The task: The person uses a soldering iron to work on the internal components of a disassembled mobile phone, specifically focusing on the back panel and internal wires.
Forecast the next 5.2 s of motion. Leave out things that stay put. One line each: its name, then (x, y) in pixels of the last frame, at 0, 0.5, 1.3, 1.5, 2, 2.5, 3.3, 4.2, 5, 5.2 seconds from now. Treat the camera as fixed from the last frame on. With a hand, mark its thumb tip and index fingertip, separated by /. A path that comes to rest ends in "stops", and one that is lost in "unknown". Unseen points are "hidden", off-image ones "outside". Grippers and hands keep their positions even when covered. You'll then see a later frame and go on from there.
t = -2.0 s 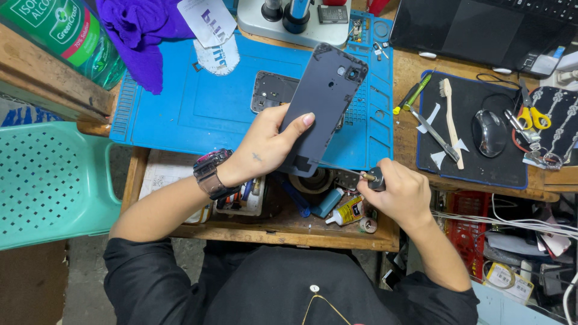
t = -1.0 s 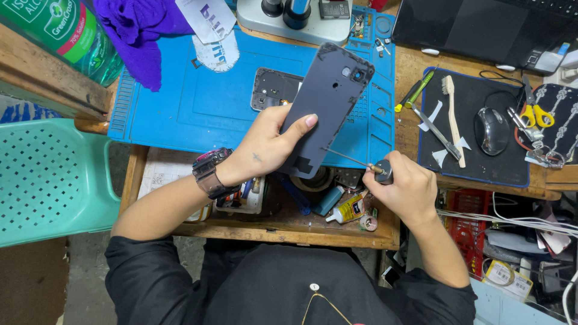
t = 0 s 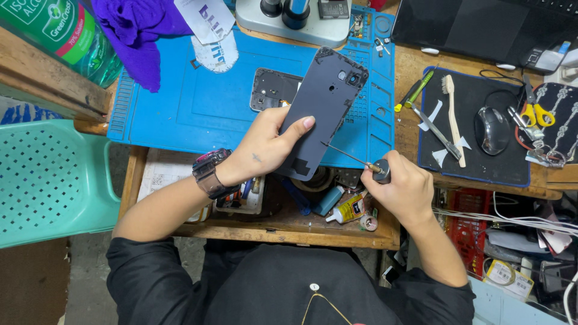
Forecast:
dark gray phone back cover: (322, 114) (321, 115) (318, 122) (316, 123) (316, 124) (317, 124) (315, 123) (315, 126) (317, 139) (317, 139)
handheld rotary tool with thin metal shaft: (380, 171) (384, 169) (381, 173) (384, 169) (379, 173) (382, 171) (380, 174) (382, 171) (407, 163) (384, 175)
left hand: (312, 119)/(313, 125) (312, 120)/(315, 126) (312, 127)/(315, 130) (312, 128)/(316, 130) (311, 127)/(316, 129) (312, 128)/(315, 128) (311, 124)/(315, 126) (312, 127)/(318, 129) (315, 139)/(317, 143) (315, 138)/(319, 143)
right hand: (370, 166)/(386, 166) (373, 163)/(390, 164) (369, 168)/(386, 168) (372, 164)/(389, 165) (368, 167)/(385, 168) (371, 167)/(387, 167) (370, 169)/(388, 172) (371, 166)/(389, 167) (392, 155)/(408, 158) (373, 170)/(390, 171)

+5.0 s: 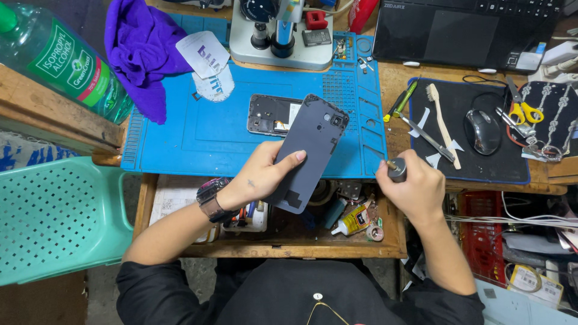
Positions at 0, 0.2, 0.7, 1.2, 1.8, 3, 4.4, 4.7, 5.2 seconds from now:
dark gray phone back cover: (306, 153) (306, 154) (303, 153) (299, 152) (239, 138) (239, 138) (287, 173) stops
handheld rotary tool with thin metal shaft: (396, 169) (376, 182) (379, 176) (383, 174) (375, 185) (385, 179) (372, 181) stops
left hand: (303, 154)/(307, 158) (303, 153)/(308, 157) (301, 152)/(307, 156) (296, 153)/(295, 156) (275, 167)/(286, 143) (202, 119)/(177, 82) (283, 181)/(287, 148) stops
right hand: (381, 162)/(396, 164) (365, 178)/(381, 178) (368, 172)/(385, 172) (371, 169)/(387, 171) (361, 183)/(378, 178) (373, 174)/(391, 175) (360, 179)/(381, 179) (354, 185)/(374, 183) (357, 181)/(378, 180)

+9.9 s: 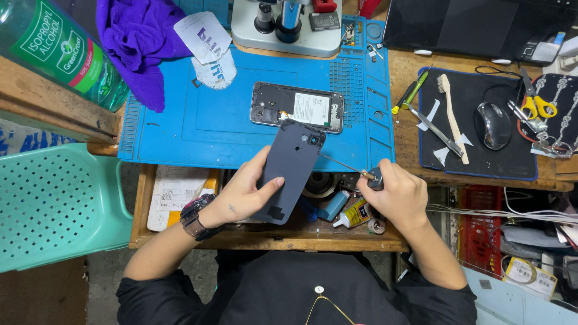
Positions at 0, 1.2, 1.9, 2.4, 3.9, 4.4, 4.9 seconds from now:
dark gray phone back cover: (288, 172) (287, 173) (286, 174) (286, 174) (304, 146) stops
handheld rotary tool with thin metal shaft: (375, 179) (375, 176) (377, 176) (377, 176) (387, 184) (399, 213) (420, 182)
left hand: (282, 179)/(289, 149) (282, 181)/(290, 151) (283, 182)/(289, 146) (282, 180)/(287, 144) (324, 181)/(336, 168) (290, 219)/(295, 202) (300, 190)/(308, 187)
right hand: (364, 174)/(383, 175) (364, 171)/(383, 175) (366, 171)/(385, 174) (365, 171)/(385, 173) (374, 181)/(396, 178) (387, 205)/(409, 196) (400, 174)/(416, 174)

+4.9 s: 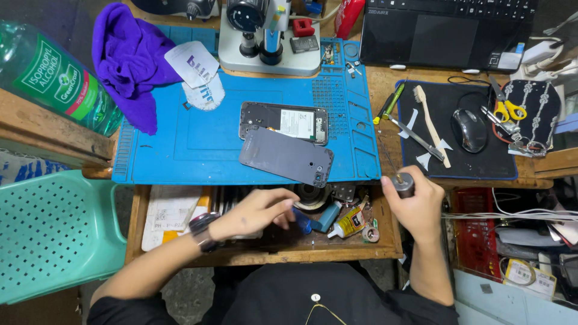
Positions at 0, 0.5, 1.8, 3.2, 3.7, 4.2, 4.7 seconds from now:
dark gray phone back cover: (286, 157) (281, 161) (278, 130) (265, 116) (266, 115) (266, 115) (271, 115)
handheld rotary tool with thin metal shaft: (403, 184) (381, 195) (369, 180) (365, 184) (364, 182) (363, 183) (364, 188)
left hand: (290, 199)/(298, 197) (295, 189)/(302, 209) (286, 151)/(303, 139) (281, 132)/(301, 127) (284, 131)/(306, 128) stops
right hand: (384, 178)/(398, 177) (363, 195)/(364, 192) (357, 179)/(377, 173) (353, 181)/(368, 180) (351, 178)/(367, 178) (351, 178)/(367, 179) (350, 187)/(364, 187)

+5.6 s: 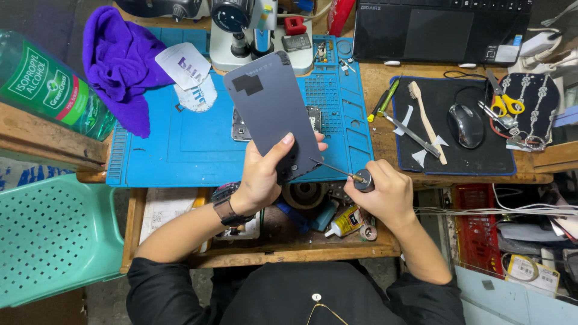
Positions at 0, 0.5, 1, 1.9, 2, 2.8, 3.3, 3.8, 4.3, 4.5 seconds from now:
dark gray phone back cover: (274, 116) (275, 116) (272, 116) (267, 114) (268, 112) (232, 92) (262, 109) (263, 105) (255, 160) (253, 152)
handheld rotary tool with thin metal shaft: (363, 181) (359, 183) (356, 184) (355, 187) (355, 187) (373, 202) (358, 184) (356, 186) (371, 184) (363, 185)
left hand: (289, 135)/(309, 132) (291, 131)/(309, 128) (288, 131)/(308, 128) (282, 126)/(305, 126) (281, 126)/(305, 125) (247, 106)/(272, 103) (279, 129)/(305, 125) (280, 123)/(303, 119) (245, 170)/(240, 135) (275, 172)/(279, 142)
right hand: (351, 177)/(366, 177) (347, 179)/(362, 178) (342, 180)/(357, 180) (342, 185)/(356, 184) (342, 185)/(356, 184) (359, 205)/(364, 203) (344, 178)/(360, 179) (341, 183)/(356, 183) (357, 182)/(373, 178) (350, 183)/(367, 178)

